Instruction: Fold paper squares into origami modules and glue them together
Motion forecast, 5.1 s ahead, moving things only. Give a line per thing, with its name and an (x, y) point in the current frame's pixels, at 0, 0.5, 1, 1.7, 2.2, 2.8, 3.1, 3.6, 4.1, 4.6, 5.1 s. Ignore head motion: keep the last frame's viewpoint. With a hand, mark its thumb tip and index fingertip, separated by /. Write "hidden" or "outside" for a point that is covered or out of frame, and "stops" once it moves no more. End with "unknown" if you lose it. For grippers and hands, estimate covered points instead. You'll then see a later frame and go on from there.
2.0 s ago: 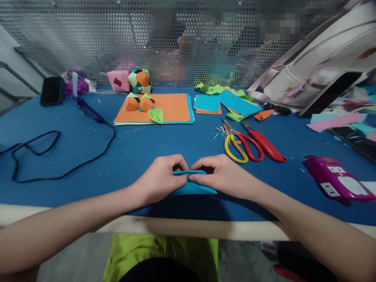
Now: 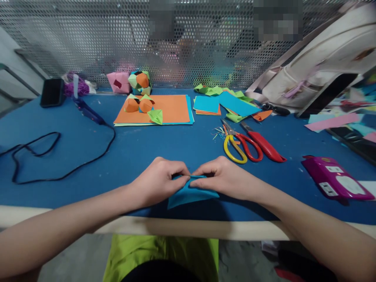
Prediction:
blue origami paper: (191, 192) (192, 187) (192, 177) (190, 168) (191, 172) (190, 174) (191, 174) (192, 177) (193, 176) (193, 171) (195, 174)
left hand: (185, 176)/(190, 184) (185, 173)/(187, 178) (185, 167)/(181, 168) (187, 165)/(184, 163) (187, 166)/(180, 165) (185, 166)/(181, 166) (184, 167)/(184, 167) (184, 167)/(183, 169) (186, 166)/(193, 151) (181, 164)/(189, 157) (186, 167)/(191, 162)
right hand: (191, 181)/(195, 190) (197, 174)/(197, 180) (195, 170)/(196, 171) (195, 162)/(192, 161) (196, 159)/(195, 160) (200, 168)/(186, 167) (200, 168)/(187, 166) (194, 164)/(191, 160) (193, 161)/(192, 160) (197, 161)/(192, 153) (200, 159)/(200, 165)

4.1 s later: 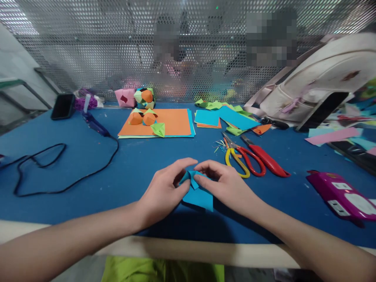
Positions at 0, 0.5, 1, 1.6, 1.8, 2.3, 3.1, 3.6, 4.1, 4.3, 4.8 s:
blue origami paper: (196, 191) (195, 186) (198, 189) (196, 193) (196, 192) (194, 190) (198, 198) (198, 200) (198, 202) (196, 190) (195, 192)
left hand: (188, 180)/(195, 165) (183, 178)/(191, 171) (188, 182)/(193, 176) (187, 183)/(195, 176) (185, 183)/(193, 175) (185, 181)/(193, 172) (188, 185)/(194, 166) (191, 187)/(194, 187) (190, 184)/(190, 189) (188, 178)/(185, 180) (188, 178)/(183, 179)
right hand: (195, 176)/(194, 174) (199, 175)/(194, 167) (203, 174)/(203, 180) (201, 179)/(201, 182) (203, 182)/(196, 184) (205, 184)/(193, 187) (196, 183)/(193, 171) (196, 182)/(196, 186) (198, 178)/(196, 182) (203, 170)/(202, 168) (203, 178)/(198, 181)

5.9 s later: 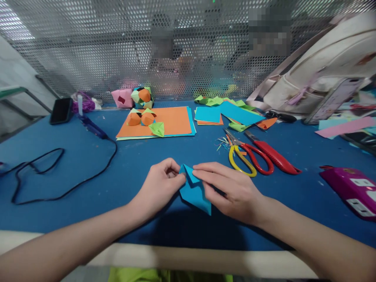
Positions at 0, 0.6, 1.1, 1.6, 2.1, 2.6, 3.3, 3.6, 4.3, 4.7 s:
blue origami paper: (194, 189) (198, 188) (200, 191) (201, 191) (199, 192) (198, 192) (201, 193) (201, 190) (198, 182) (189, 166)
left hand: (184, 176)/(178, 178) (186, 178)/(181, 181) (188, 179)/(184, 182) (194, 179)/(194, 177) (192, 180)/(193, 182) (191, 180)/(194, 185) (193, 177)/(194, 183) (192, 175)/(192, 180) (187, 185)/(187, 184) (194, 176)/(196, 167)
right hand: (205, 181)/(192, 176) (199, 176)/(192, 172) (200, 177)/(196, 179) (201, 175)/(197, 180) (201, 176)/(197, 182) (202, 177)/(198, 182) (199, 178)/(195, 179) (200, 177)/(197, 181) (202, 181)/(199, 177) (195, 178)/(192, 163)

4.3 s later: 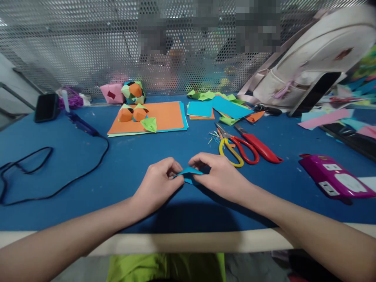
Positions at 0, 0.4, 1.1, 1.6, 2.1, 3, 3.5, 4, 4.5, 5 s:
blue origami paper: (189, 174) (181, 159) (183, 165) (183, 166) (183, 168) (185, 174) (184, 179) (182, 177) (183, 179) (183, 174)
left hand: (179, 178)/(180, 177) (185, 168)/(187, 160) (184, 165)/(189, 172) (186, 168)/(187, 168) (192, 172)/(190, 169) (186, 169)/(182, 178) (184, 166)/(178, 180) (183, 167)/(177, 177) (184, 163)/(189, 168) (180, 164)/(188, 163)
right hand: (193, 173)/(190, 169) (186, 170)/(183, 156) (189, 167)/(186, 163) (188, 169)/(184, 164) (188, 170)/(185, 164) (190, 162)/(194, 165) (191, 166)/(190, 169) (194, 167)/(184, 171) (195, 169)/(184, 173) (189, 163)/(185, 162)

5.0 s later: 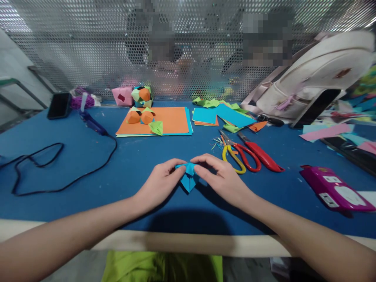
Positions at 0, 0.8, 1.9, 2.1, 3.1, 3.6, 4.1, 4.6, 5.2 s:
blue origami paper: (189, 176) (190, 178) (190, 181) (190, 178) (189, 178) (190, 181) (190, 183) (192, 183) (194, 180)
left hand: (186, 166)/(193, 166) (187, 166)/(189, 170) (187, 166)/(193, 169) (185, 165)/(193, 165) (185, 167)/(188, 173) (186, 168)/(193, 169) (186, 167)/(190, 174) (187, 175)/(191, 177) (188, 175)/(188, 176)
right hand: (195, 166)/(191, 165) (194, 170)/(193, 172) (194, 171)/(195, 175) (196, 169)/(196, 173) (195, 169)/(194, 174) (194, 170)/(191, 175) (194, 170)/(191, 175) (194, 173)/(192, 177) (194, 172)/(195, 177)

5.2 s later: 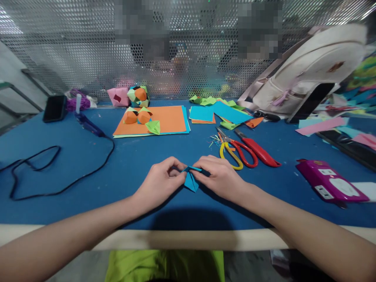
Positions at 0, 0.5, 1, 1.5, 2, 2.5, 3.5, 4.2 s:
blue origami paper: (192, 178) (187, 170) (187, 171) (183, 171) (184, 170) (184, 172) stops
left hand: (185, 173)/(186, 174) (181, 163)/(184, 165) (182, 168)/(183, 163) (185, 170)/(185, 169) (188, 171)/(186, 173) (181, 163)/(180, 176) (181, 164)/(182, 170) (182, 165)/(183, 169)
right hand: (191, 170)/(193, 175) (193, 163)/(198, 175) (193, 167)/(192, 172) (190, 167)/(188, 172) (191, 165)/(188, 172) (192, 164)/(189, 172) (190, 166)/(189, 175) (188, 164)/(181, 164)

